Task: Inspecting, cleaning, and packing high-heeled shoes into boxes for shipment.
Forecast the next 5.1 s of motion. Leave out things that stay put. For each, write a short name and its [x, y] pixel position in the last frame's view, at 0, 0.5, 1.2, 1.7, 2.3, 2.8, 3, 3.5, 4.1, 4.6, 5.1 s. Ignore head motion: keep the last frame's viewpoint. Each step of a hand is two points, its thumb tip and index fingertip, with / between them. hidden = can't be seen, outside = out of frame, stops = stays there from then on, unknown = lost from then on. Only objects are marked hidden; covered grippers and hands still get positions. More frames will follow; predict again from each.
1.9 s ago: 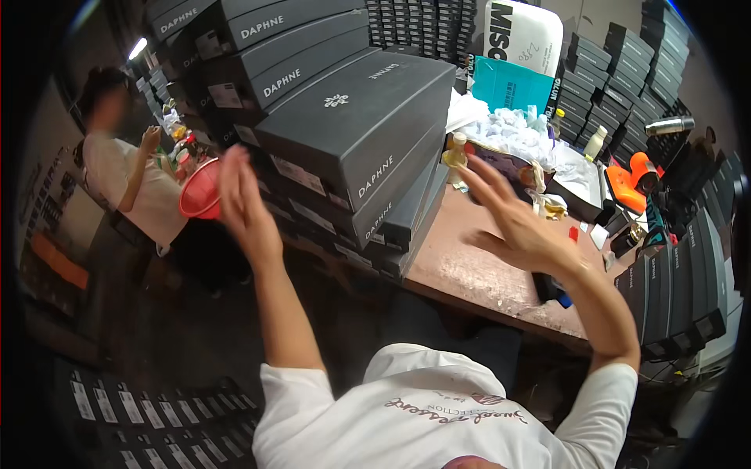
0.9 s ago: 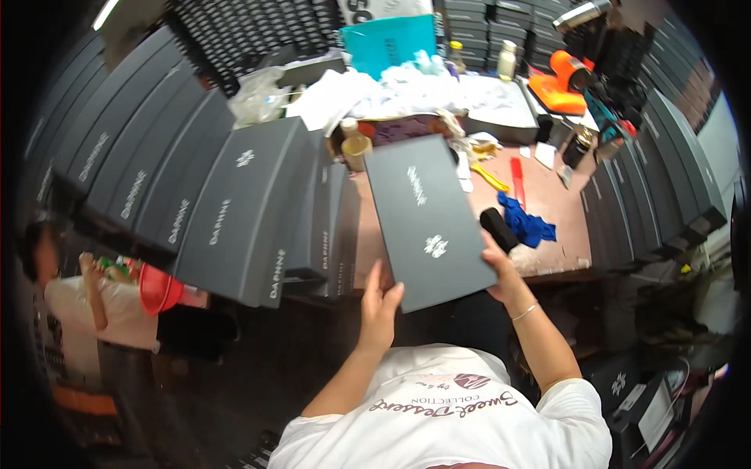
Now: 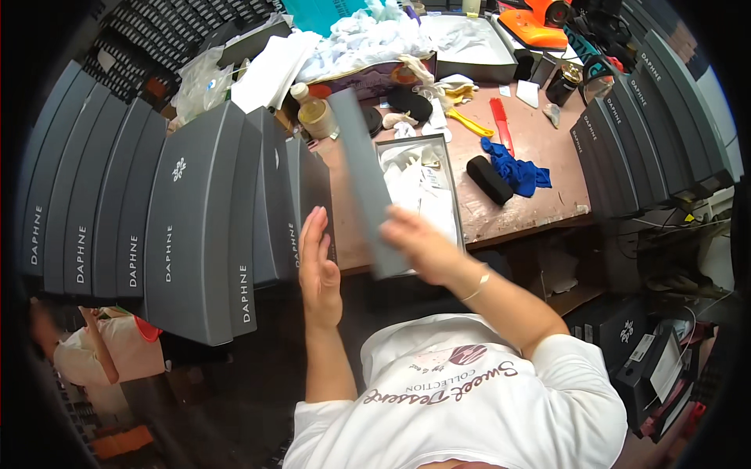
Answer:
gray shoebox base: [420, 193] [440, 198] [440, 210] stops
gray Daphne shoebox lid: [367, 182] [388, 208] [348, 198] stops
beige high-heeled slingback shoe: hidden hidden hidden [440, 165] [452, 146] [433, 225] [463, 190] [450, 175] [373, 291] [400, 287] [414, 313]
white tissue shoe wrapper: [411, 185] [411, 185] [411, 185] [450, 211] [460, 218] [408, 259] [386, 216] [363, 192] [360, 163] stops
thin white shoe toe cover: hidden hidden hidden hidden hidden hidden [447, 192] [420, 159] [353, 258] [372, 252] [436, 226]
left hand: [349, 255]/[321, 210] [356, 259]/[347, 224] [359, 241]/[352, 211] [468, 241]/[456, 215] [450, 226]/[449, 206] [391, 262]/[397, 237] [356, 228]/[353, 214] [403, 213]/[367, 182] [340, 275]/[369, 261] [372, 276]/[375, 257] [404, 301]/[414, 274]
right hand: [385, 227]/[384, 213] [455, 281]/[450, 253] [495, 221]/[493, 205] [467, 191]/[461, 171] [473, 171]/[467, 154] [458, 218]/[443, 178] [510, 175]/[505, 161] [507, 194]/[500, 179] [380, 220]/[368, 208] [399, 276]/[394, 264] [465, 175]/[441, 169]

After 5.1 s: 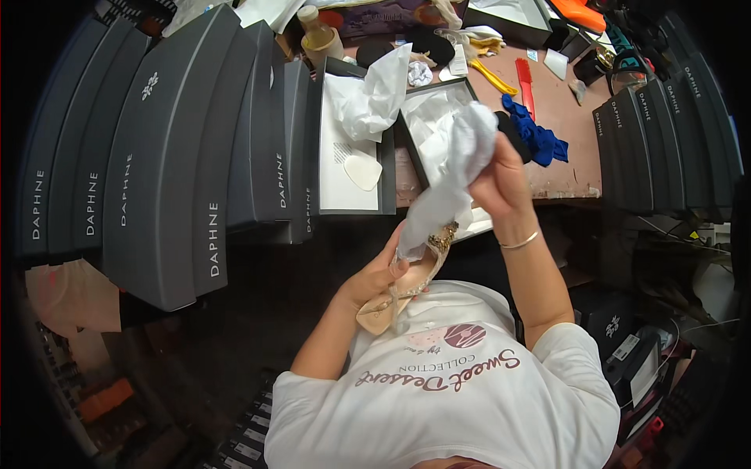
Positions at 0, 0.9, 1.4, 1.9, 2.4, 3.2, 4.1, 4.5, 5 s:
beige high-heeled slingback shoe: [411, 272] [397, 246] [372, 264] [378, 259] [397, 249] [418, 231] [406, 239] [404, 249] [385, 257]
thin white shoe toe cover: [452, 176] [463, 143] [474, 142] stops
white toe insert card: [363, 171] [363, 171] [360, 167] [373, 203] [390, 251] [404, 245] [402, 232] hidden hidden
left hand: [404, 258]/[416, 228] [390, 245]/[383, 210] [360, 263]/[355, 236] [340, 253]/[377, 238] [359, 247]/[378, 221] [397, 245]/[390, 221] [396, 243]/[399, 222] [393, 241]/[396, 222] [379, 241]/[421, 255]
right hand: [495, 125]/[469, 114] [466, 137]/[463, 131] [369, 192]/[357, 153] [388, 165]/[383, 148] [413, 250]/[406, 235] [423, 250]/[419, 247] [439, 235]/[444, 214] [421, 259]/[423, 211] [428, 264]/[426, 232]

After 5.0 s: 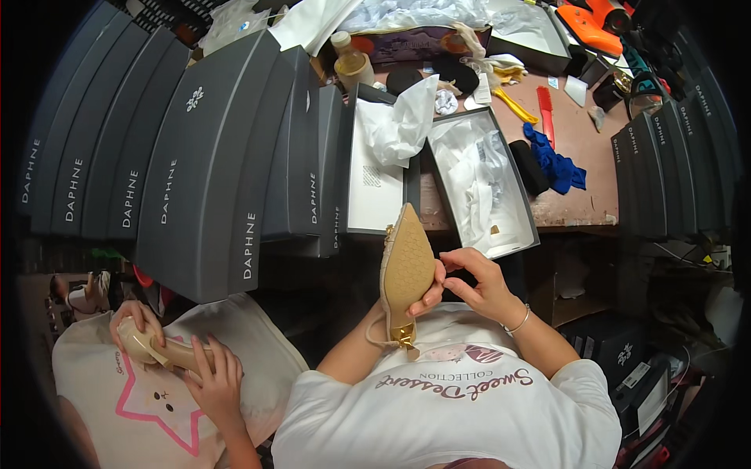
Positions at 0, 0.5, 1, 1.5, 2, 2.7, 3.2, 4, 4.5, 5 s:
beige high-heeled slingback shoe: [405, 276] [436, 289] [436, 284] [430, 210] [395, 255] [394, 182] [404, 222] [404, 219] [415, 206] [403, 228]
crumpled off-white rag: [469, 40] [469, 40] [469, 40] [469, 40] [469, 40] [469, 40] [469, 40] [468, 130] [376, 259] hidden
left hand: [400, 260]/[438, 275] [439, 268]/[450, 269] [428, 256]/[464, 249] [412, 170]/[451, 174] [368, 213]/[417, 201] [359, 147]/[391, 144] [381, 185]/[412, 193] [380, 186]/[406, 181] [288, 272]/[337, 279] [366, 212]/[394, 214]
right hand: [445, 284]/[445, 254] [453, 265]/[450, 221] [519, 184]/[518, 169] [479, 124]/[486, 94] [416, 253]/[415, 241] [443, 273]/[440, 245] [485, 148]/[485, 134] [475, 128]/[473, 122] [368, 252]/[354, 244] [331, 321]/[313, 316]

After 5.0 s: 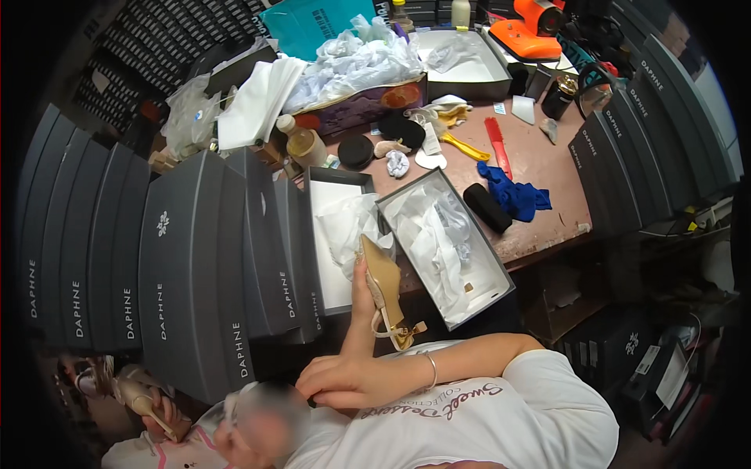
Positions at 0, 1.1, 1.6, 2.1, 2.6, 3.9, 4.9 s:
beige high-heeled slingback shoe: [385, 291] [426, 274] [430, 275] [397, 269] [388, 277] [399, 271] [400, 276]
small beige wiping cloth: [390, 148] [390, 148] [400, 149] [428, 172] [398, 199] [469, 154] [323, 112]
clear bottle with white cap: [300, 141] [300, 141] [300, 141] [300, 141] [300, 141] [452, 114] [313, 134]
left hand: [348, 282]/[375, 280] [412, 243]/[441, 238] [419, 243]/[448, 239] [369, 239]/[409, 220] [361, 248]/[396, 235] [376, 241]/[404, 229] [376, 249]/[405, 234]
right hand: [326, 390]/[310, 388] [484, 194]/[484, 181] [404, 148]/[405, 147] [437, 158]/[437, 163] [397, 200]/[392, 196] [480, 139]/[471, 136] [319, 110]/[318, 102]

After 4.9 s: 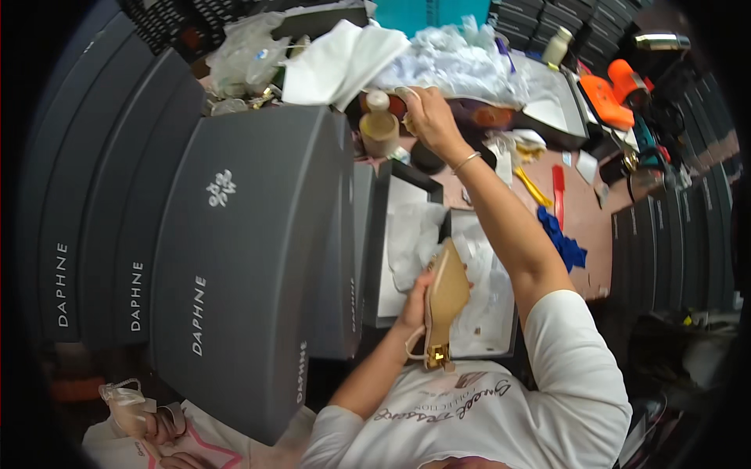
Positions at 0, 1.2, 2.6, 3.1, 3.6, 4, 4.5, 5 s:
beige high-heeled slingback shoe: [444, 301] [431, 359] [429, 367] [433, 360] [440, 369] [429, 363] stops
small beige wiping cloth: [406, 103] hidden hidden [457, 314] [469, 319] [464, 331] [458, 346] [453, 313]
left hand: [429, 270]/[454, 259] [412, 330]/[437, 311] [408, 332]/[445, 322] [416, 331]/[447, 321] [420, 340]/[455, 332] [407, 324]/[442, 319] [412, 332]/[449, 324] [410, 337]/[448, 332]
right hand: [404, 100]/[401, 89] [433, 355]/[436, 353] [437, 343]/[441, 337] [446, 388]/[450, 385] [453, 361]/[458, 355] [437, 373]/[440, 368] [455, 376]/[459, 371] [444, 355]/[448, 350]

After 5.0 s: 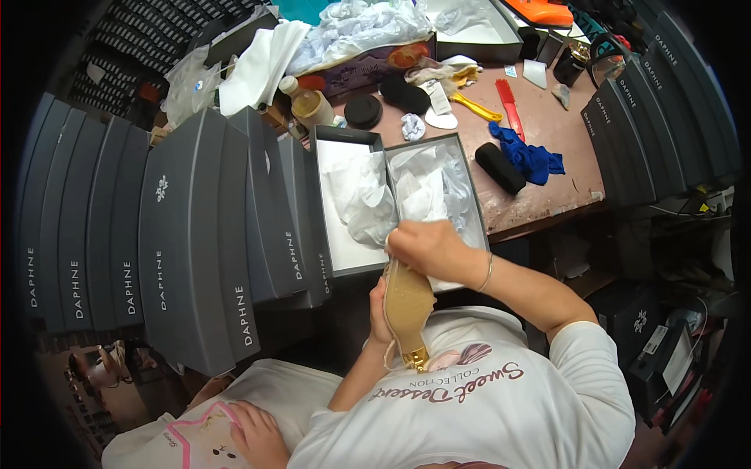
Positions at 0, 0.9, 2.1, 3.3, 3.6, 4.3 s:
beige high-heeled slingback shoe: [407, 305] [413, 294] [232, 346] [381, 268] [358, 165] [368, 178]
white tissue shoe wrapper: [422, 195] [422, 195] [422, 195] [422, 195] [422, 195] [432, 220]
small beige wiping cloth: [391, 243] [410, 272] [448, 296] hidden hidden hidden
left hand: [374, 283]/[413, 270] [390, 260]/[422, 245] [193, 352]/[201, 368] [359, 237]/[371, 210] [371, 165]/[349, 137] [430, 245]/[422, 237]
right hand: [406, 291]/[406, 285] [418, 288]/[422, 282] [433, 297]/[430, 290] [445, 197]/[446, 191] [444, 231]/[417, 194] [447, 270]/[454, 264]

